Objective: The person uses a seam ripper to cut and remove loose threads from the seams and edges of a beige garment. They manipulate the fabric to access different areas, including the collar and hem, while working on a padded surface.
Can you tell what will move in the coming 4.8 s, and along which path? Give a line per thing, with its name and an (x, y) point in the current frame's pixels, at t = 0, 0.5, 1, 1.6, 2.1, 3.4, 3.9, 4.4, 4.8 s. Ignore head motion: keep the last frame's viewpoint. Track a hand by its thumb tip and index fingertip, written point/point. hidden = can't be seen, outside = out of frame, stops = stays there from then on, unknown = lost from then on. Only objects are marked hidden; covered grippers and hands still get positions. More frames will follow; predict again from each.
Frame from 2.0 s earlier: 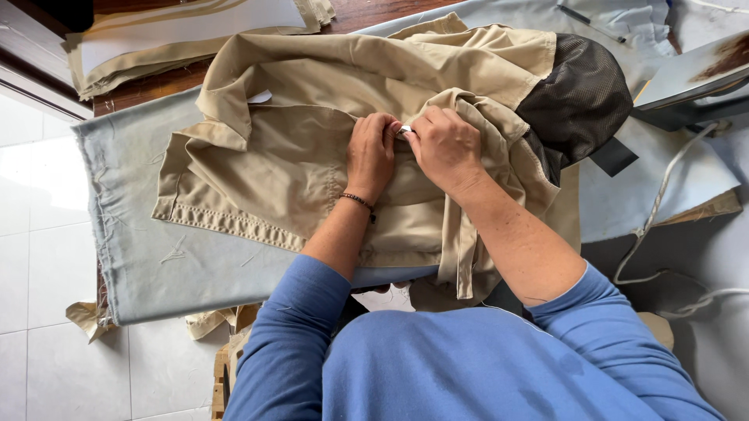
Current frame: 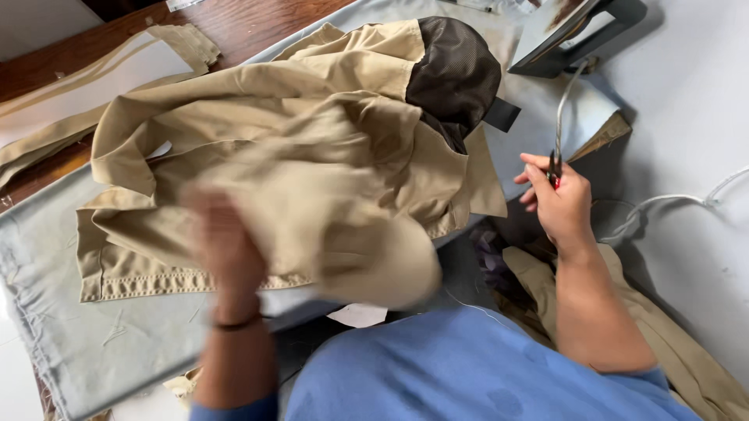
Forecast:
beige shirt with dark mesh panel: (310, 175) (304, 174) (281, 178) (286, 181) (305, 170) (284, 183) (273, 189) (289, 174) (288, 174)
black and red thread snips: (555, 170) (520, 127) (499, 85) (407, 147) (416, 140) (256, 230) (295, 200) (304, 203) (291, 203)
left hand: (302, 168)/(283, 136) (67, 200)/(61, 196) (68, 242)/(66, 249) (251, 226)/(239, 216) (162, 262)/(164, 260) (216, 242)/(229, 233) (254, 223)/(267, 217) (262, 207)/(276, 202) (263, 207)/(278, 204)
right hand: (529, 168)/(525, 154) (492, 118)/(496, 117) (471, 78)/(480, 92) (385, 142)/(387, 132) (394, 135)/(397, 132) (232, 245)/(222, 219) (256, 206)/(257, 200) (303, 206)/(294, 183) (291, 206)/(282, 190)

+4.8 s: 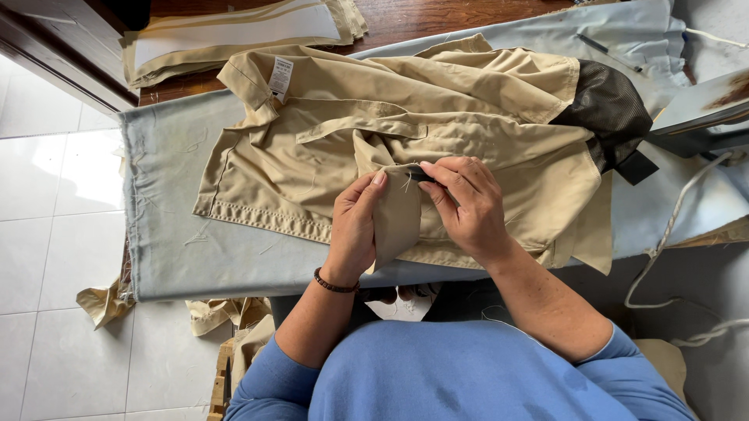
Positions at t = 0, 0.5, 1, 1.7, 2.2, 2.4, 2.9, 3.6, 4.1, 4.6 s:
black and red thread snips: (424, 177) (422, 175) (445, 174) (463, 190) (457, 195) (459, 196) (476, 208) (468, 214) (489, 219) (548, 173)
left hand: (379, 173)/(390, 175) (379, 176)/(390, 176) (388, 178)/(399, 177) (429, 200)/(422, 190) (433, 203)/(432, 194) (431, 205)/(434, 199) (432, 214)/(437, 218) (443, 221)/(445, 233) (463, 225)/(457, 218) (473, 189)/(470, 176)
right hand: (422, 179)/(422, 162) (422, 177)/(420, 166) (417, 179)/(428, 156) (455, 183)/(448, 178) (455, 191)/(450, 192) (455, 193)/(453, 192) (467, 205)/(473, 204) (469, 214)/(474, 209) (460, 219)/(471, 216) (528, 163)/(521, 177)

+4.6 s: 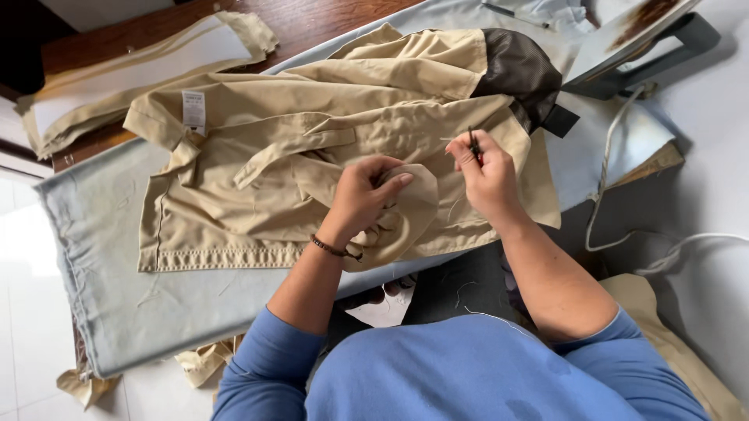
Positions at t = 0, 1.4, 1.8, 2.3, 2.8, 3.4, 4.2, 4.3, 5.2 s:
black and red thread snips: (475, 147) (427, 162) (446, 164) (395, 223) (400, 228) (414, 217) (381, 215) (381, 215) (383, 191)
left hand: (409, 179)/(406, 167) (380, 167)/(381, 154) (361, 237)/(328, 220) (350, 251)/(359, 245) (339, 231)/(346, 220) (356, 224)/(351, 215) (364, 222)/(361, 223) (365, 222)/(361, 222) (353, 201)/(355, 192)
right hand: (454, 142)/(451, 157) (398, 165)/(408, 148) (417, 159)/(424, 160) (382, 219)/(377, 217) (378, 233)/(373, 222) (401, 214)/(394, 208) (383, 218)/(387, 213) (383, 217)/(388, 213) (379, 200)/(375, 179)

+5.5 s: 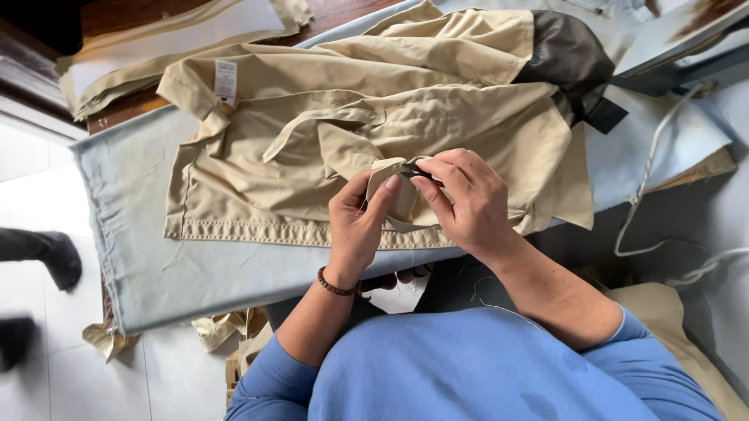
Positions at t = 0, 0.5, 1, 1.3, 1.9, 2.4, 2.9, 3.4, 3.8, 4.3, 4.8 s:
black and red thread snips: (417, 172) (434, 167) (440, 167) (448, 165) (455, 184) (467, 189) (452, 192) (449, 193) (455, 190) (452, 188) (443, 189)
left hand: (395, 178)/(396, 173) (410, 174)/(413, 172) (415, 174)/(416, 176) (429, 179)/(424, 174) (411, 190)/(423, 184) (416, 196)/(420, 199) (417, 207)/(417, 217) (424, 210)/(425, 216) (422, 212)/(425, 217) stops
right hand: (417, 179)/(419, 164) (435, 168)/(438, 160) (439, 166)/(443, 158) (445, 160)/(445, 156) (440, 183)/(441, 174) (444, 188)/(441, 174) (429, 189)/(424, 187) (444, 198)/(446, 184) (442, 187)/(443, 181) (441, 184)/(441, 182) (447, 190)/(447, 182)

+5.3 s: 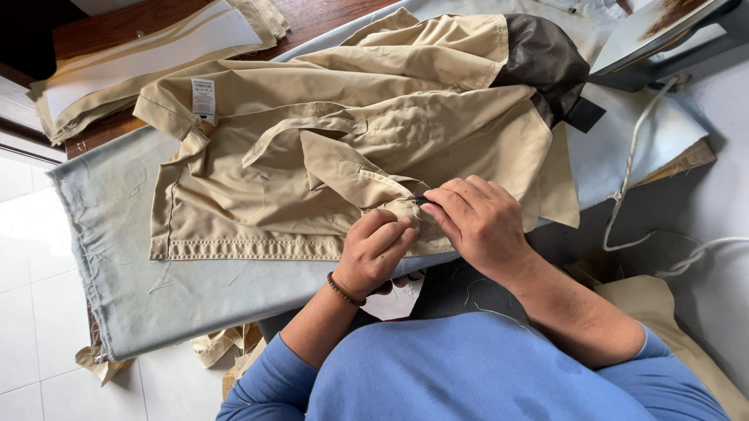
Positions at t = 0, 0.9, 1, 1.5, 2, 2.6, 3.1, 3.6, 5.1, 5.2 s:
black and red thread snips: (424, 201) (426, 208) (426, 207) (427, 209) (450, 214) (439, 195) (462, 173) (434, 196) stops
left hand: (410, 225)/(411, 234) (412, 226)/(413, 236) (411, 225)/(411, 236) (411, 229)/(413, 238) (415, 226)/(414, 231) (394, 211)/(406, 208) (405, 208)/(405, 207) (407, 206)/(406, 204) (410, 215)/(402, 202) (411, 215)/(401, 203)
right hand: (429, 200)/(429, 197) (431, 207)/(434, 203) (432, 207)/(434, 203) (432, 210)/(434, 204) (415, 224)/(426, 208) (419, 197)/(419, 200) (445, 176)/(436, 177) (430, 204)/(432, 184) (435, 198)/(435, 186) (433, 198)/(434, 185)

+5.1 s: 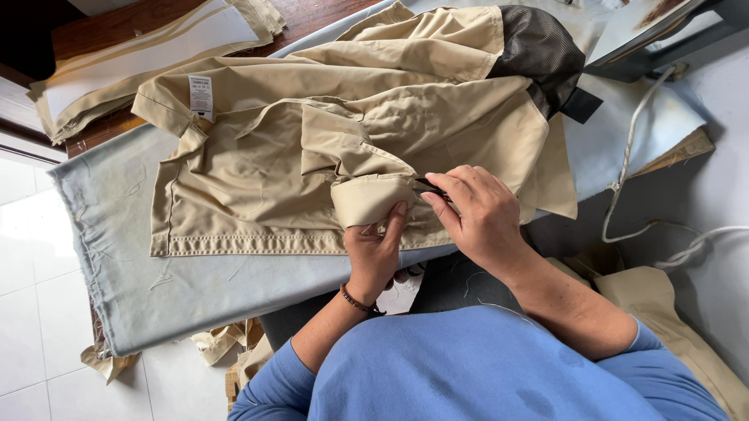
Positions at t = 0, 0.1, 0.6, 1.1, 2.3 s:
black and red thread snips: (431, 187) (431, 187) (430, 188) (432, 190) (455, 198)

